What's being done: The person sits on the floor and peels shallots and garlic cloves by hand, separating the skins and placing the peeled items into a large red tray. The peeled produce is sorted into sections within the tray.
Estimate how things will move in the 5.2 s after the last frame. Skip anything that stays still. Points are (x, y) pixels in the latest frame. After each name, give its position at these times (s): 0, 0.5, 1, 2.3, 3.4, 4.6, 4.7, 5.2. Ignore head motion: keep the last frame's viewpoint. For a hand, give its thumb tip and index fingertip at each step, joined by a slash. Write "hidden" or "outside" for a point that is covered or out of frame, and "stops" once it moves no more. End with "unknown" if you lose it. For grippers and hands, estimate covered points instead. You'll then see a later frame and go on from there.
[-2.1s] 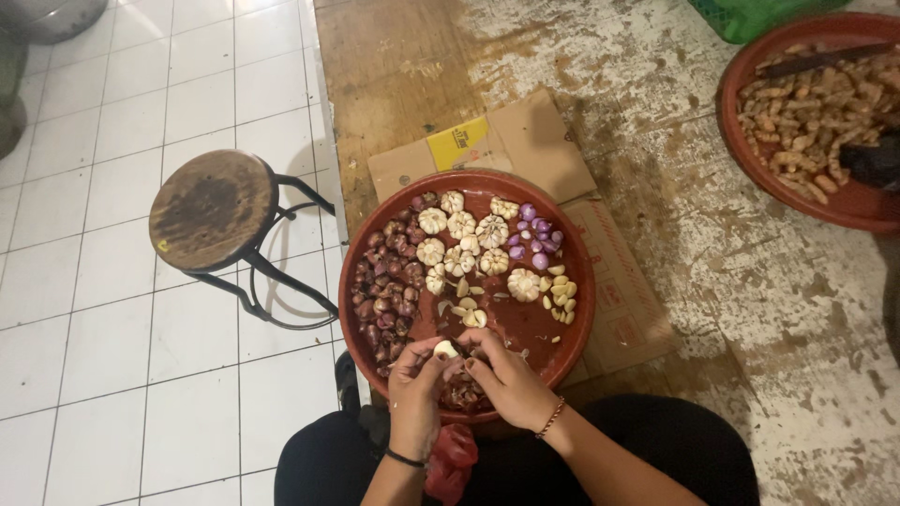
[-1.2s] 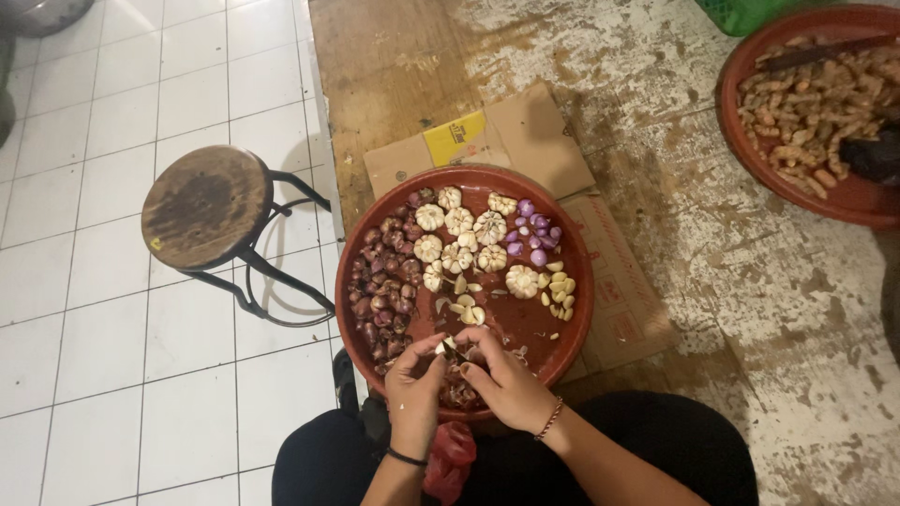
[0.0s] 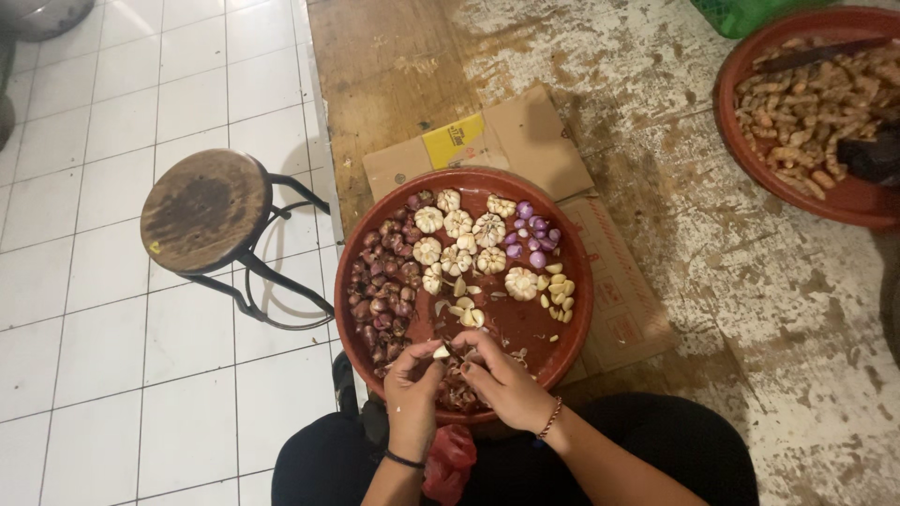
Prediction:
garlic clove: (440, 353) (443, 348) (443, 350) (445, 330) (562, 286) stops
small knife with blue handle: (457, 354) (458, 354) (459, 353) hidden (486, 411) (488, 444) (488, 446) (465, 400)
left hand: (441, 364)/(442, 345) (438, 359)/(436, 343) (442, 358)/(437, 345) (439, 341)/(435, 323) (475, 329)/(483, 325) (438, 381)/(437, 360) (440, 385)/(441, 367) (436, 392)/(445, 369)
right hand: (467, 368)/(456, 346) (475, 349)/(464, 330) (466, 364)/(457, 340) (456, 375)/(464, 354) (480, 427)/(469, 420) (470, 388)/(451, 374) (468, 392)/(450, 381) (466, 406)/(456, 384)

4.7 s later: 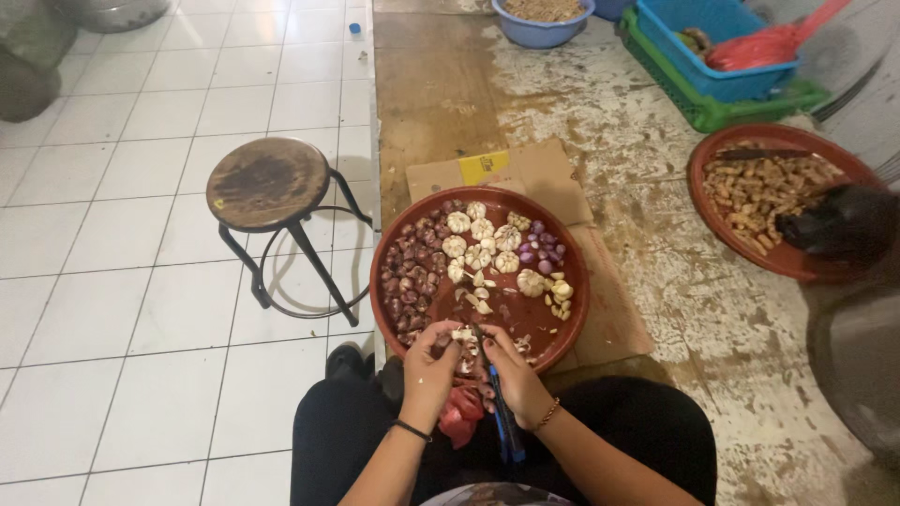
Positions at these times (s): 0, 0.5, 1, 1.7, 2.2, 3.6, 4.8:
garlic clove: (463, 335) (460, 342) (458, 337) (447, 339) (450, 341) (441, 344) (439, 337)
small knife with blue handle: (496, 391) (478, 356) (475, 350) (471, 346) (469, 344) (461, 349) hidden
left hand: (457, 343)/(460, 328) (454, 347)/(462, 331) (457, 345)/(464, 327) (443, 345)/(449, 331) (445, 342)/(450, 335) (441, 350)/(445, 338) (436, 344)/(438, 331)
right hand: (486, 342)/(469, 336) (479, 360)/(472, 342) (478, 356)/(473, 341) (486, 340)/(480, 330) (466, 350)/(462, 331) (465, 358)/(455, 345) (473, 344)/(462, 331)

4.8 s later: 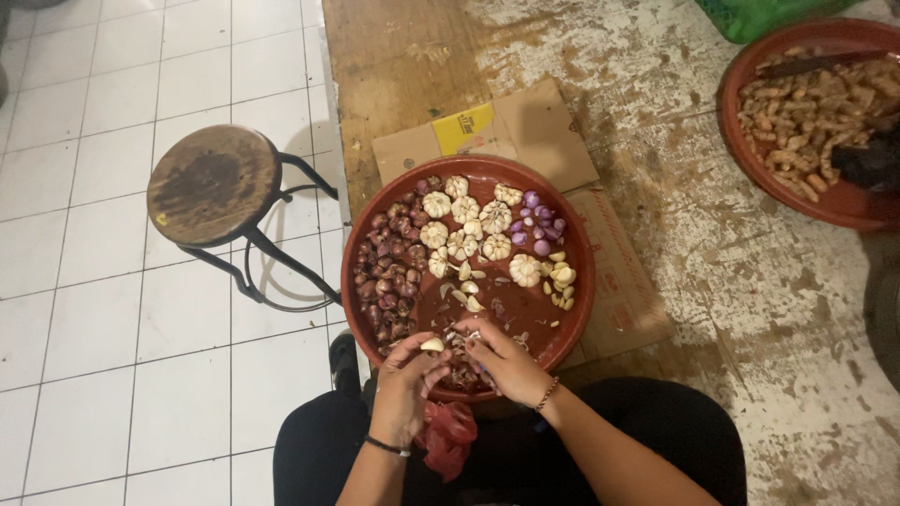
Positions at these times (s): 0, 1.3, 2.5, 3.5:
small knife with blue handle: hidden (459, 348) (460, 354) (471, 377)
right hand: (471, 347)/(458, 331) (464, 353)/(454, 338) (457, 363)/(445, 340) (462, 358)/(451, 352)

